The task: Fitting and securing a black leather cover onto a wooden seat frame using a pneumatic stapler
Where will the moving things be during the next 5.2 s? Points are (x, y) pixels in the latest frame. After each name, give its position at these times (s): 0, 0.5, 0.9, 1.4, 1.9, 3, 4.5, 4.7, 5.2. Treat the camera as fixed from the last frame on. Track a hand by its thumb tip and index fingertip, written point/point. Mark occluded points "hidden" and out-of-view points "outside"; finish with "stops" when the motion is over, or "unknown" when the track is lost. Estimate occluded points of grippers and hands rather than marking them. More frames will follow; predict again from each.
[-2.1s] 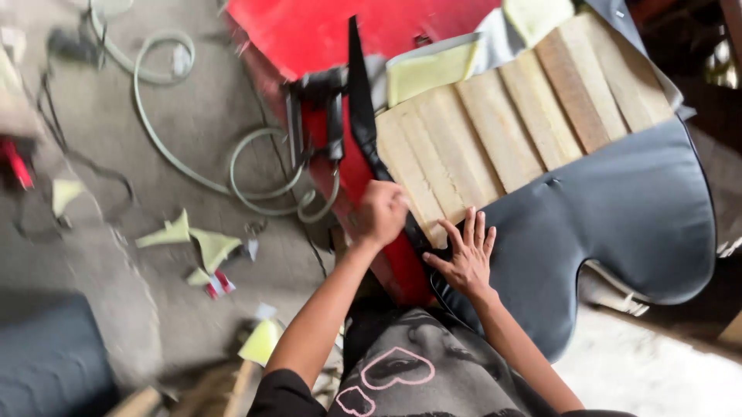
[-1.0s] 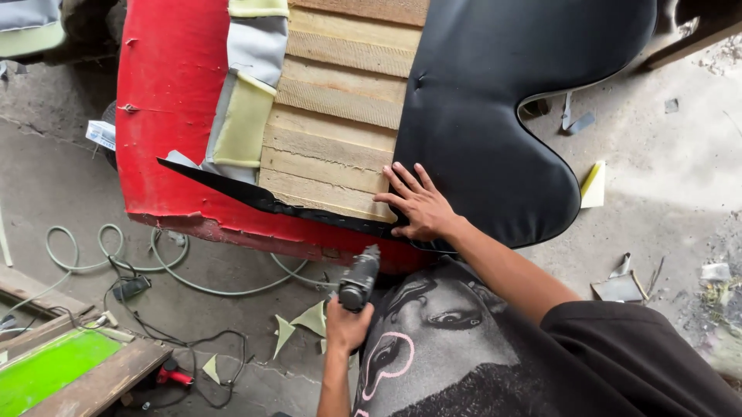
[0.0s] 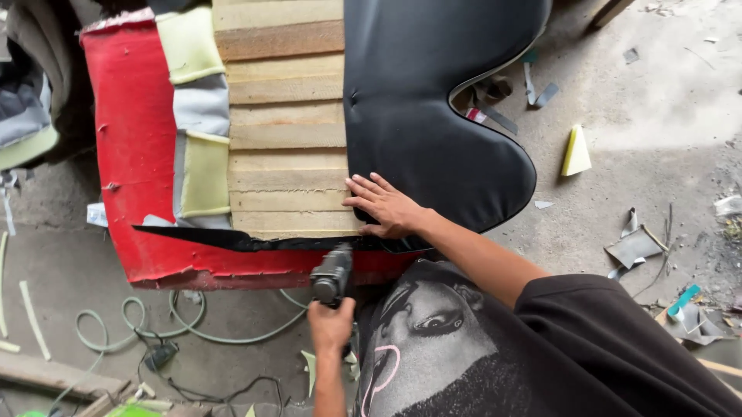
black pneumatic stapler: (332, 280) (246, 209) stops
left hand: (347, 302)/(350, 303) (274, 227)/(241, 206) (343, 241)/(333, 233) (327, 262)/(323, 261) (386, 254)/(378, 260) (383, 243)/(380, 246) (373, 253)/(375, 253) (372, 257)/(374, 255) (374, 254)/(365, 257)
right hand: (361, 233)/(344, 202) (478, 200)/(531, 178) (456, 241)/(502, 225) (390, 261)/(380, 227) (364, 251)/(364, 234) (356, 251)/(343, 252) (355, 261)/(351, 257) (354, 265)/(349, 255) (350, 254)/(325, 247)

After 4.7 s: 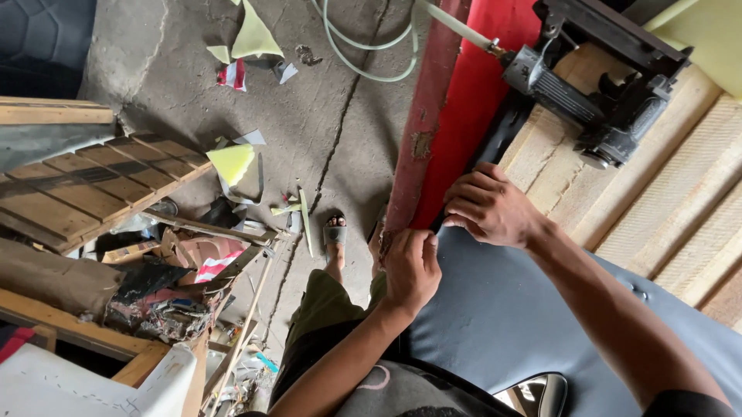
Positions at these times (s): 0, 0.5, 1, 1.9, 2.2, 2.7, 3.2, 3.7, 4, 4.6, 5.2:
black pneumatic stapler: (605, 83) (605, 83) (605, 83) (533, 95) (384, 190) (386, 210) (386, 225) (433, 18) (450, 5) outside (495, 0)
left hand: (434, 235)/(434, 237) (444, 252)/(443, 240) (498, 128)/(514, 105) (506, 134)/(544, 89) (349, 208)/(360, 193) (352, 214)/(376, 206) (352, 227)/(366, 219) (423, 66)/(430, 10) (453, 66)/(453, 0) (505, 47)/outside (446, 266)/(423, 248)
right hand: (439, 222)/(450, 212) (457, 226)/(479, 193) (441, 239)/(468, 251) (450, 237)/(462, 237) (446, 236)/(450, 228) (447, 238)/(447, 227) (442, 233)/(444, 216) (456, 226)/(466, 219) (461, 202)/(477, 217) (459, 225)/(465, 219) (463, 225)/(462, 220)

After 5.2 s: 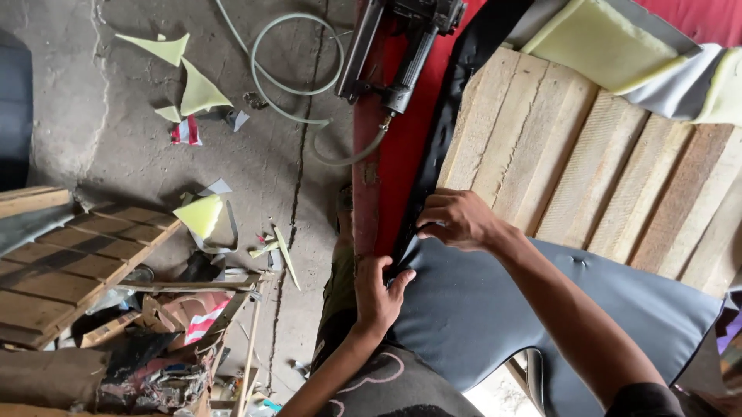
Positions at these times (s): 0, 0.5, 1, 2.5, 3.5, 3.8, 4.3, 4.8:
black pneumatic stapler: (400, 41) (400, 41) (400, 41) (400, 41) (392, 32) (323, 106) (357, 226) (358, 242)
left hand: (415, 272)/(392, 260) (402, 261)/(391, 258) (403, 245)/(396, 244) (403, 242)/(391, 240) (408, 77)/(402, 16) (313, 130)/(306, 122) (327, 237)/(337, 231) (328, 248)/(337, 243)
right hand: (419, 232)/(418, 228) (407, 232)/(414, 221) (405, 230)/(414, 220) (397, 213)/(412, 186) (400, 218)/(429, 180) (399, 216)/(429, 176) (397, 216)/(424, 172) (396, 216)/(423, 172)

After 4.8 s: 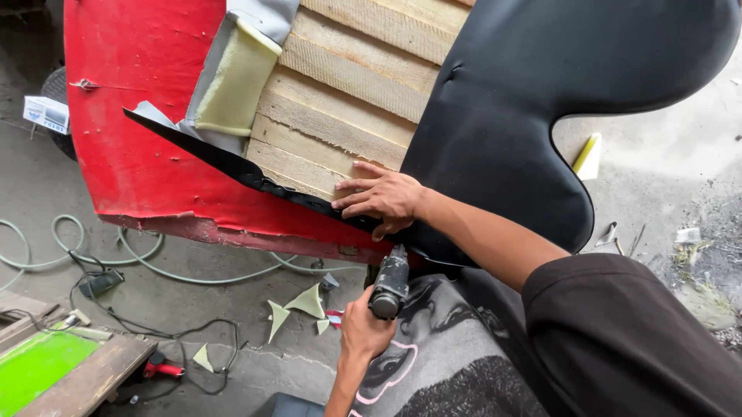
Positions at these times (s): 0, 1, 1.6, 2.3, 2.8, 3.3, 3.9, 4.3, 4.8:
black pneumatic stapler: (390, 285) (370, 275) (324, 296) (259, 235) (236, 234) (227, 239) stops
wooden seat frame with black leather cover: (445, 72) (445, 72) (445, 72) (445, 72) (442, 86) (425, 90) (490, 85) (490, 80) (489, 74)
left hand: (387, 314)/(387, 303) (368, 302)/(365, 291) (339, 316)/(333, 323) (284, 224)/(243, 232) (282, 231)/(258, 240) (341, 224)/(327, 235) (316, 79)/(322, 89) unknown
right hand: (377, 244)/(341, 217) (362, 236)/(339, 218) (404, 211)/(397, 187) (470, 266)/(488, 220) outside outside (718, 78)/(698, 72) unknown

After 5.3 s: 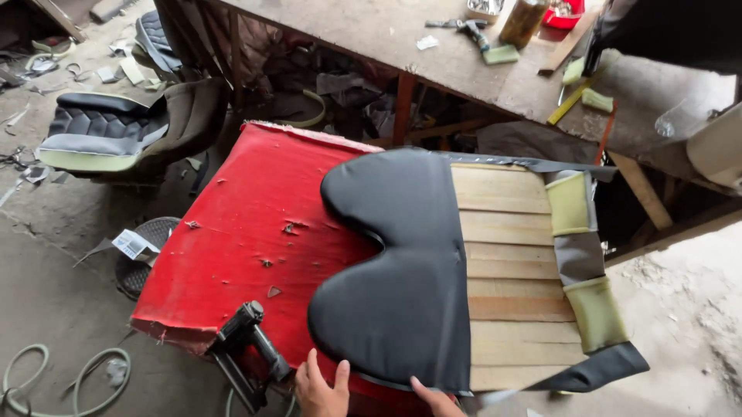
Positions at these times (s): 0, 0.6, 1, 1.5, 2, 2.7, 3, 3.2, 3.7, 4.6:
wooden seat frame with black leather cover: (461, 266) (462, 264) (451, 251) (408, 245) (408, 245) (408, 245) (409, 247) (409, 246) (415, 236) (413, 233)
left hand: (345, 364)/(311, 350) (339, 287)/(318, 295) (326, 269)/(306, 277) (303, 308)/(301, 310) (349, 345)/(346, 344) (337, 355)/(347, 343) (346, 343)/(348, 343) (347, 342)/(348, 344) (352, 324)/(350, 331) (345, 317)/(349, 324)
right hand: (414, 375)/(426, 377) (583, 358)/(617, 372) (533, 327)/(542, 340) (477, 337)/(512, 316) (355, 389)/(359, 348) (363, 354)/(357, 341) (348, 368)/(370, 347) (365, 363)/(370, 346) (369, 344)/(381, 344) (373, 333)/(366, 314)

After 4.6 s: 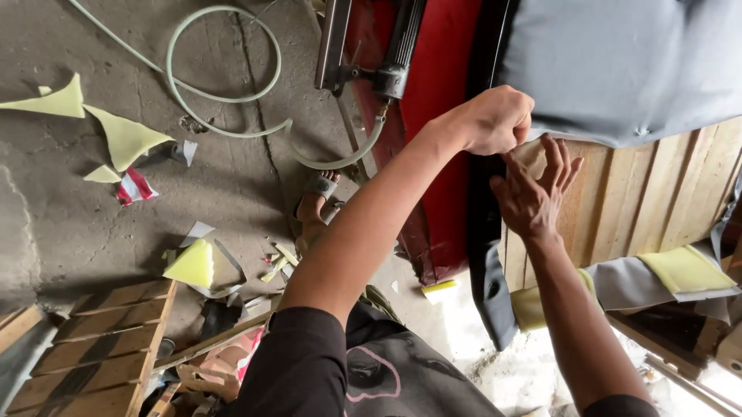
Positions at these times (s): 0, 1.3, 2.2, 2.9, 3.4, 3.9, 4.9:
black pneumatic stapler: (371, 41) (373, 195) (480, 208) (418, 178) (429, 179) (429, 179) (487, 185)
wooden seat frame with black leather cover: (632, 145) (663, 147) stops
left hand: (505, 135)/(509, 151) (377, 205)/(361, 234) (460, 223)/(464, 233) (410, 201)/(402, 195) (414, 197)/(406, 190) (413, 199)/(404, 192) (457, 215)/(448, 226)
right hand: (492, 179)/(503, 153) (482, 190)/(490, 161) (484, 184)/(488, 156) (489, 173)/(517, 153) (471, 193)/(487, 202) (488, 190)/(492, 199) (483, 183)/(518, 174)

